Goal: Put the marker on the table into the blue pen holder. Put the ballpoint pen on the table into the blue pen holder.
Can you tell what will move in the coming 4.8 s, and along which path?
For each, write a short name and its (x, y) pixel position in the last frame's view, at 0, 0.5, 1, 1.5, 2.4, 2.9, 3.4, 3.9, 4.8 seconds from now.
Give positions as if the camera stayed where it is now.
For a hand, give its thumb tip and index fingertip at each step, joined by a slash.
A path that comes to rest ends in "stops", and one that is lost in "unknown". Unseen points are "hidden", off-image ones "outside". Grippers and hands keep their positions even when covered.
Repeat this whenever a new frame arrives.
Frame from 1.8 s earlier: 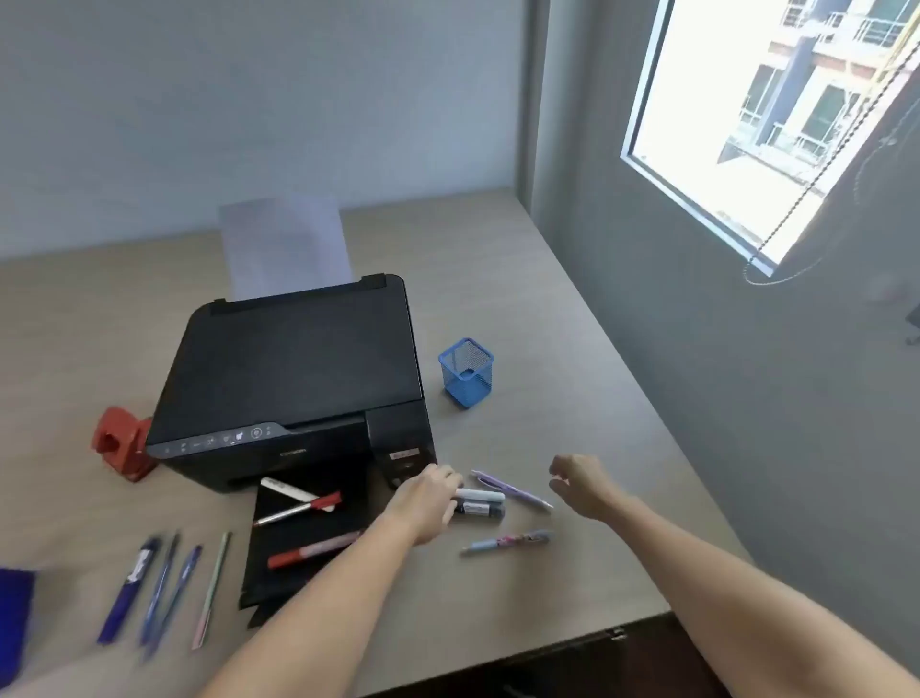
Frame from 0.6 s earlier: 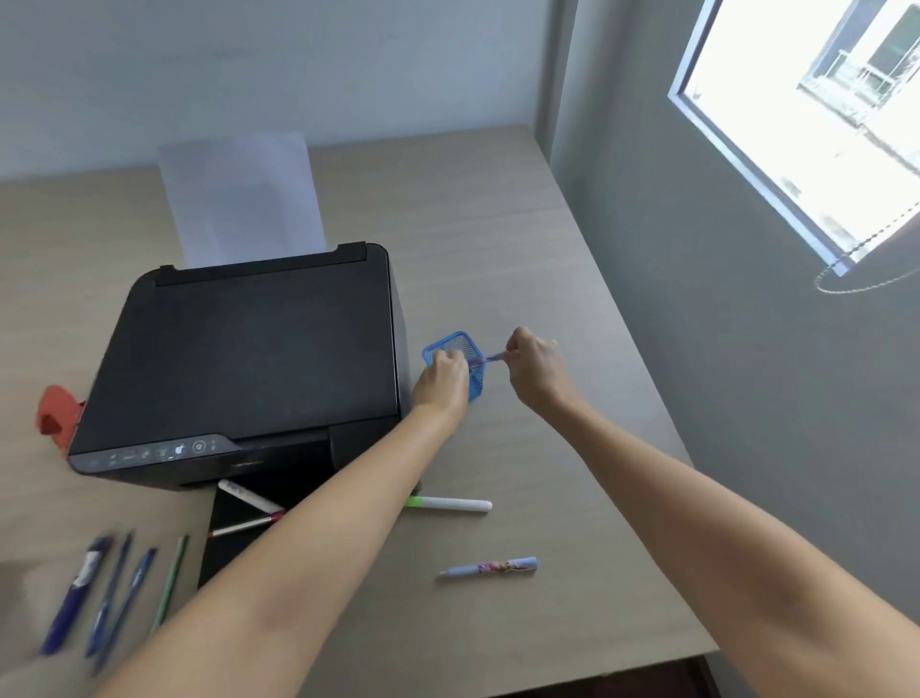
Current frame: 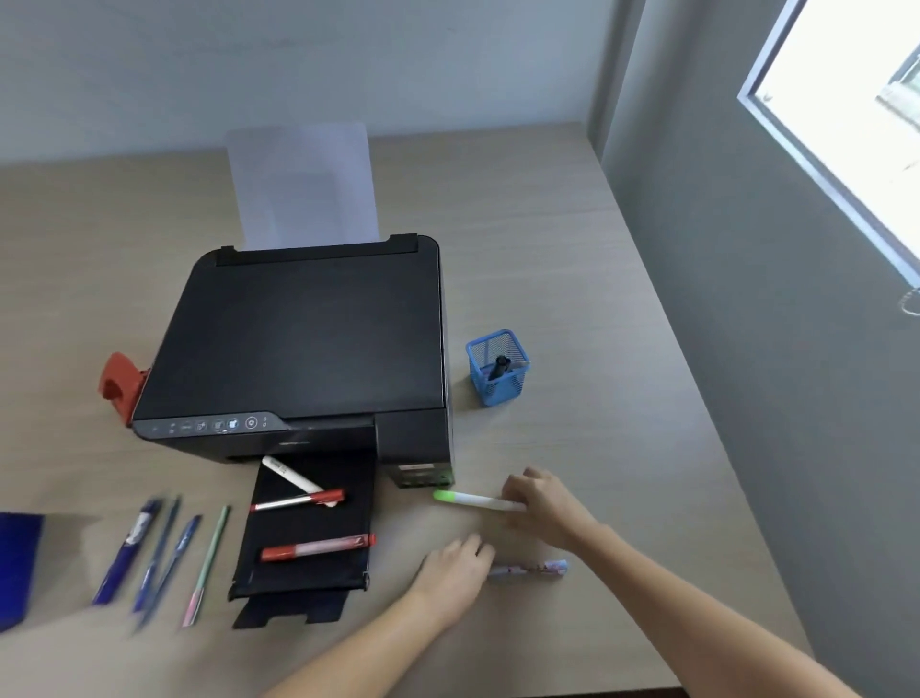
white marker with green cap: (479, 501) (557, 424) (515, 365) hidden hidden hidden hidden hidden hidden
light blue patterned pen: (523, 570) (485, 340) hidden hidden hidden hidden hidden hidden hidden
red-capped pen and white pen: (298, 491) (298, 491) (297, 493) (297, 496) (292, 516) (295, 485) (485, 328) hidden hidden
red marker: (318, 547) (318, 547) (318, 547) (318, 547) (320, 552) (460, 514) (526, 355) (504, 361) (507, 362)
blue marker and blue pen: (138, 551) (138, 551) (138, 551) (138, 551) (138, 551) (138, 551) hidden hidden (141, 527)
left hand: (469, 567)/(475, 555) (437, 356)/(439, 357) (476, 360)/(486, 337) (280, 519)/(286, 487) (279, 513)/(270, 517) (284, 513)/(274, 508) (453, 327)/(450, 331) (482, 359)/(475, 344) (121, 547)/(112, 554)
right hand: (505, 516)/(509, 499) (596, 411)/(590, 412) (546, 350)/(533, 346) (449, 526)/(449, 521) (376, 548)/(386, 551) (520, 517)/(515, 530) (560, 342)/(561, 347) (526, 346)/(528, 354) (132, 490)/(134, 490)

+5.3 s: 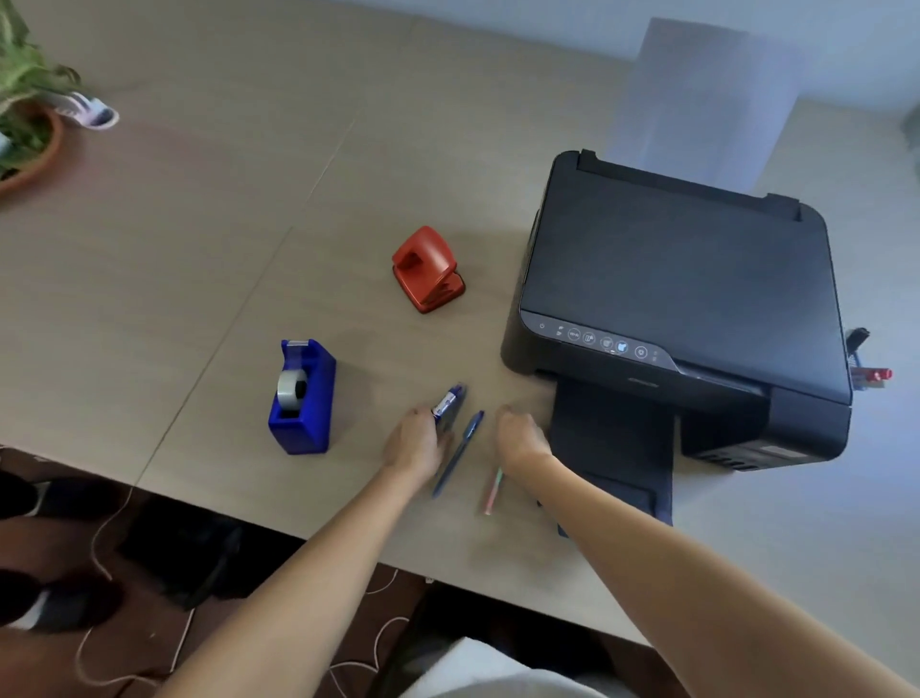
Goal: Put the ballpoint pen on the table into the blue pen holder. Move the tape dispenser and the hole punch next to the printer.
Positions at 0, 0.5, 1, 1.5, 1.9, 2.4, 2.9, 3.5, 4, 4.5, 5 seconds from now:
blue marker and blue pen: (447, 407) (430, 422) (428, 361) (843, 285) (858, 359) (837, 361) (835, 299) stops
blue pen and green-pink pen: (476, 468) (453, 464) (523, 448) outside outside (903, 380) hidden hidden hidden hidden hidden
blue mesh pen holder: (857, 371) (857, 371) (857, 371) (857, 371) (857, 371) (857, 371) (857, 371) (861, 328) (835, 326) stops
left hand: (442, 429)/(429, 425) (409, 443)/(397, 438) (424, 387)/(412, 384) (845, 309)/(835, 314) (873, 347)/(868, 341) (847, 355)/(861, 339) (879, 316)/(822, 347) (856, 264)/(875, 305) outside/(888, 223) (445, 257)/(449, 272) (309, 405)/(302, 393)
right hand: (518, 436)/(508, 418) (474, 429)/(478, 431) (538, 363)/(520, 375) outside outside (895, 360)/(877, 361) outside/(883, 361) outside/(855, 316) outside (627, 158)/(591, 194) (437, 268)/(452, 277)

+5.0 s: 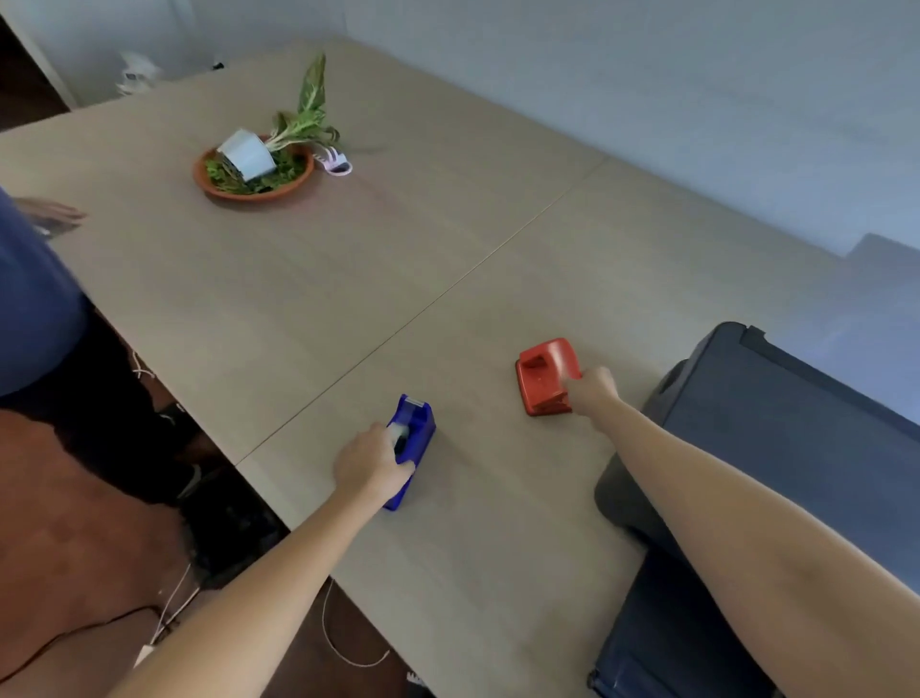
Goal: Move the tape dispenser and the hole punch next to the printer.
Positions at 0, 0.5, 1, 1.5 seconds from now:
blue tape dispenser: (405, 449) (421, 407) (782, 382) outside
red hole punch: (548, 377) (558, 348) outside outside
left hand: (403, 461)/(402, 447) (434, 414)/(403, 423) outside/(896, 453) outside
right hand: (564, 378)/(573, 390) (576, 354)/(581, 356) outside outside

